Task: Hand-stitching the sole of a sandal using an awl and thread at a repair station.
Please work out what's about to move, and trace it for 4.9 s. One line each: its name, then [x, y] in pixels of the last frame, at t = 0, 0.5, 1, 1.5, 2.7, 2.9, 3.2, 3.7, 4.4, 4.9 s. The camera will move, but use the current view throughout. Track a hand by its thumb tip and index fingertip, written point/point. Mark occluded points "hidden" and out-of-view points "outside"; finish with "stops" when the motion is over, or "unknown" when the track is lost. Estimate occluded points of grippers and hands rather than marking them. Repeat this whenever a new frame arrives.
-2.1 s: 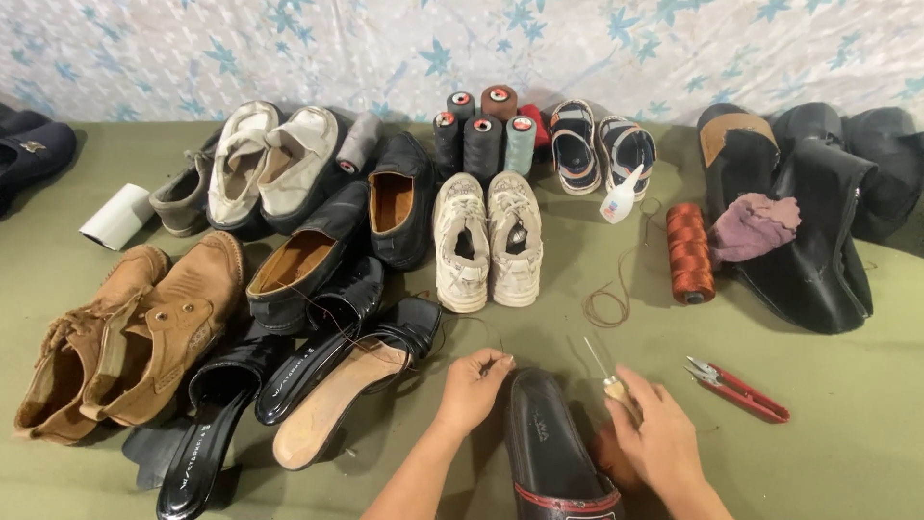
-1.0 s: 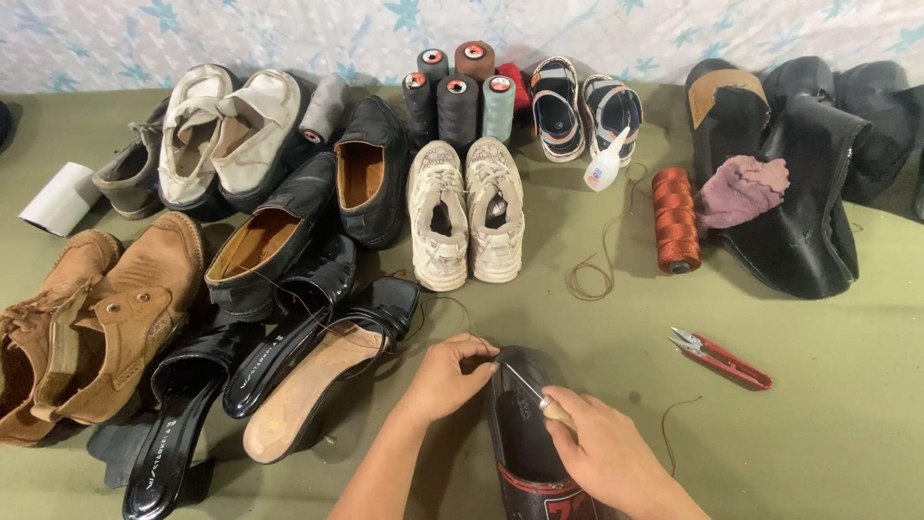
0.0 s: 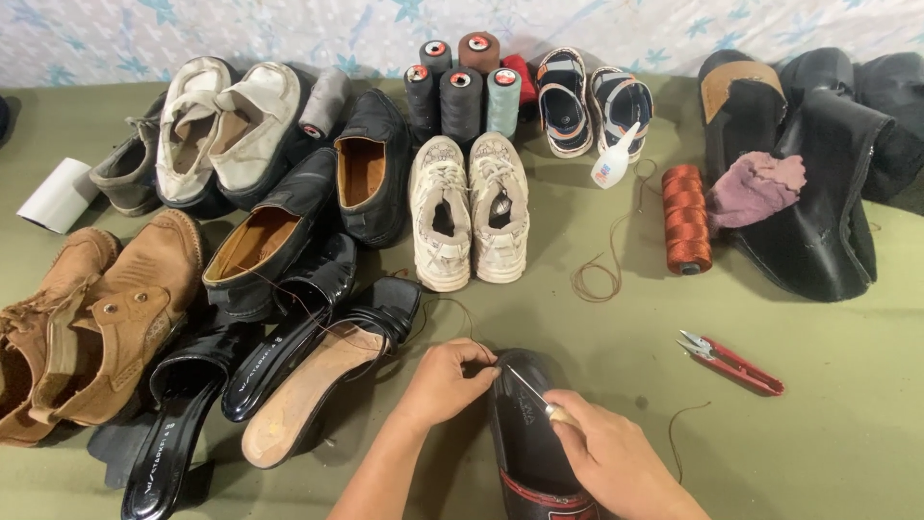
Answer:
stitching awl with wooden handle: [553, 412] [551, 411] [531, 389] [518, 382] [515, 377] [521, 381] [532, 400] [530, 398] stops
brown stitching thread: [463, 308] [466, 309] [467, 311] [465, 310] [461, 313] [460, 310] [459, 302] [454, 299] [456, 299] [445, 318]
left hand: [495, 372]/[494, 370] [494, 372]/[492, 372] [497, 374]/[492, 375] [492, 375]/[488, 374] [489, 363]/[495, 368] [487, 341]/[489, 351] [499, 333]/[498, 345] [502, 333]/[498, 346] [499, 331]/[495, 341] [506, 374]/[486, 313]
right hand: [560, 425]/[546, 404] [556, 426]/[542, 402] [548, 422]/[529, 386] [547, 431]/[525, 385] [530, 411]/[518, 375] [534, 411]/[521, 379] [534, 415]/[520, 384] [532, 414]/[520, 382] [534, 414]/[522, 382] [536, 410]/[531, 387]

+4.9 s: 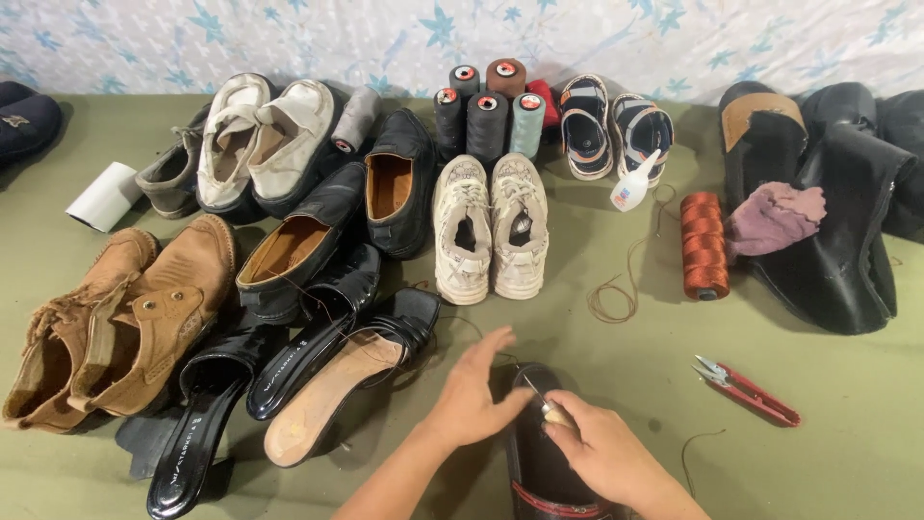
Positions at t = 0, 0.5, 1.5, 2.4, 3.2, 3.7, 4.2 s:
stitching awl with wooden handle: [550, 410] [547, 420] [556, 439] [540, 425] [544, 425] [557, 452] [552, 455]
left hand: [523, 390]/[505, 329] [516, 395]/[498, 350] [518, 402]/[503, 387] [507, 398]/[502, 385] [510, 397]/[498, 382] [487, 377]/[505, 367] [514, 420]/[521, 369]
right hand: [551, 427]/[546, 405] [549, 437]/[544, 415] [559, 462]/[553, 422] [544, 446]/[542, 417] [547, 442]/[545, 410] [561, 470]/[553, 433] [555, 473]/[547, 434]

